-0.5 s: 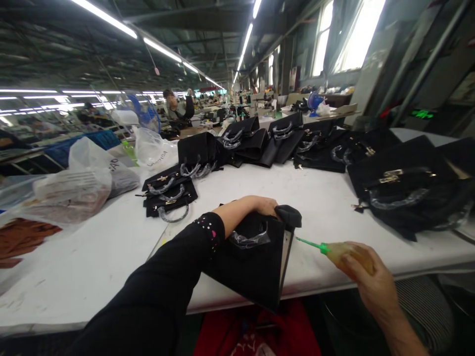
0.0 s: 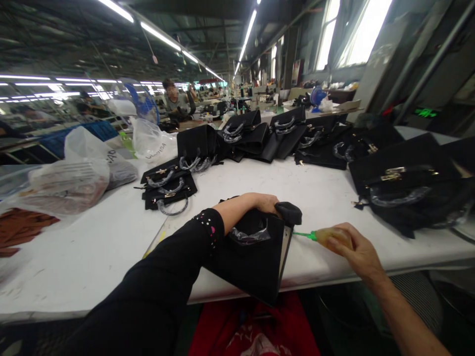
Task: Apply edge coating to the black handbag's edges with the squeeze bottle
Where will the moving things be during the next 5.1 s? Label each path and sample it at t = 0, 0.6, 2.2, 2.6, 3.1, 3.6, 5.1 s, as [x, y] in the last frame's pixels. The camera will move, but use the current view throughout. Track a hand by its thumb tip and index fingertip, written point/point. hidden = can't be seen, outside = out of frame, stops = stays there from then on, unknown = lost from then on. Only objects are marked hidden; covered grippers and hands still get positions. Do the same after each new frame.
amber squeeze bottle with green nozzle: [332, 238] [332, 236] [331, 241] [331, 252] [330, 256] [331, 265] [329, 297]
right hand: [325, 237]/[329, 234] [329, 232]/[334, 232] [329, 241]/[333, 238] [326, 249]/[327, 245] [328, 259]/[328, 253] [328, 266]/[328, 260] [324, 296]/[323, 285]

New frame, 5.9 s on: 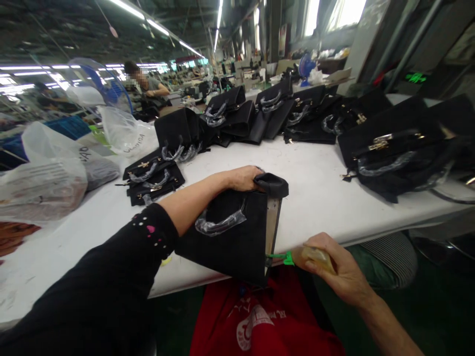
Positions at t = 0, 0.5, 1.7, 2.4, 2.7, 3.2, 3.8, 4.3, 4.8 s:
black handbag: [230, 229] [233, 213] [230, 222] [221, 236] [219, 240] [216, 246] [215, 255] [219, 257] [219, 260]
amber squeeze bottle with green nozzle: [312, 259] [311, 231] [316, 233] [313, 231] [314, 235] [312, 240] [316, 249] [315, 252] [313, 261]
left hand: [264, 192]/[262, 192] [247, 189]/[256, 191] [245, 206]/[258, 201] [229, 228]/[244, 218] [227, 231]/[243, 223] [221, 244]/[238, 233] [216, 257]/[231, 244] [216, 274]/[229, 256] [218, 287]/[231, 261]
right hand: [307, 261]/[306, 255] [307, 232]/[309, 223] [310, 231]/[312, 227] [310, 235]/[311, 229] [311, 239]/[312, 234] [309, 244]/[310, 238] [310, 249]/[310, 244] [310, 254]/[311, 248] [308, 260]/[308, 254]

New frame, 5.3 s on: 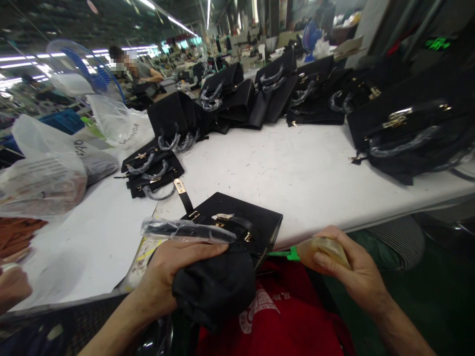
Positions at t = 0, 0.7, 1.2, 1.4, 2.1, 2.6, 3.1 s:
amber squeeze bottle with green nozzle: [321, 253] [322, 256] [320, 265] [317, 259] [318, 280] [317, 273] [318, 282]
left hand: [217, 276]/[228, 250] [213, 276]/[227, 250] [215, 275]/[229, 250] [219, 276]/[230, 251] [221, 269]/[232, 248] [224, 266]/[233, 248] [226, 267]/[236, 246]
right hand: [314, 250]/[315, 247] [317, 252]/[317, 247] [314, 259]/[312, 254] [315, 259]/[315, 254] [313, 275]/[310, 265] [314, 279]/[312, 266] [312, 289]/[308, 271]

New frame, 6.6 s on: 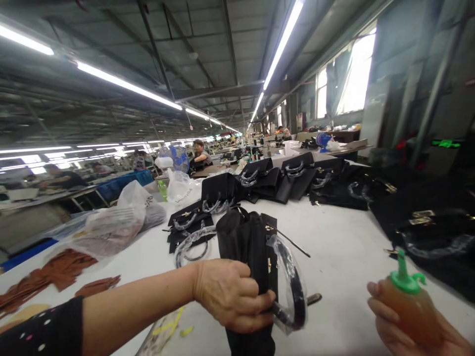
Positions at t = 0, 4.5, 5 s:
black handbag: [246, 277] [254, 288] [268, 301]
amber squeeze bottle with green nozzle: [411, 309] [409, 317] [405, 336]
left hand: [255, 323]/[270, 319] [264, 229]/[278, 235] [293, 266]/[299, 268]
right hand: [404, 285]/[382, 273] [425, 307]/[401, 294] [396, 322]/[397, 318]

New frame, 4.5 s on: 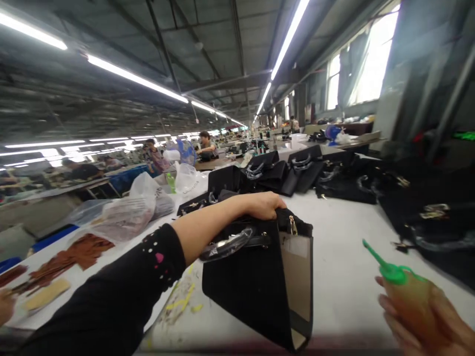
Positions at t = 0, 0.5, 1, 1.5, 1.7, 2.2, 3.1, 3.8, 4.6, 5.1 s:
black handbag: [258, 272] [270, 286] [272, 290] stops
amber squeeze bottle with green nozzle: [410, 305] [405, 322] [373, 295] [371, 297] [373, 297] [372, 293] [371, 307] [376, 315] outside outside
left hand: [269, 218]/[282, 224] [296, 255]/[302, 257] [300, 258]/[303, 258] stops
right hand: [428, 296]/[404, 284] [396, 309]/[398, 306] [367, 294]/[373, 290] [363, 290]/[368, 287] [364, 291]/[368, 289] [365, 293]/[370, 292] [367, 306]/[368, 302] [370, 317]/[369, 312] [374, 355]/[367, 341] outside/[371, 354]

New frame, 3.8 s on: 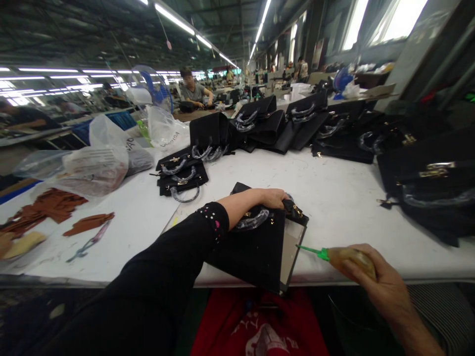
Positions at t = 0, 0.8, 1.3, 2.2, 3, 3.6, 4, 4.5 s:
black handbag: [257, 242] [256, 241] [255, 240] [254, 216] [248, 227] [244, 231] [241, 232] [239, 236]
amber squeeze bottle with green nozzle: [350, 261] [344, 292] [348, 308] [336, 257] [336, 254] [339, 267] [339, 267] [339, 279]
left hand: [285, 215]/[289, 215] [285, 214]/[289, 215] [286, 215]/[290, 216] [273, 189]/[277, 192] [263, 212]/[274, 216] [262, 217]/[274, 224] [260, 219]/[273, 224] [257, 225]/[273, 229]
right hand: [344, 262]/[343, 258] [342, 291]/[338, 281] [343, 302]/[339, 290] [333, 260]/[335, 247] [332, 247]/[333, 247] [335, 260]/[334, 259] [335, 268]/[335, 266] [336, 278]/[334, 272]

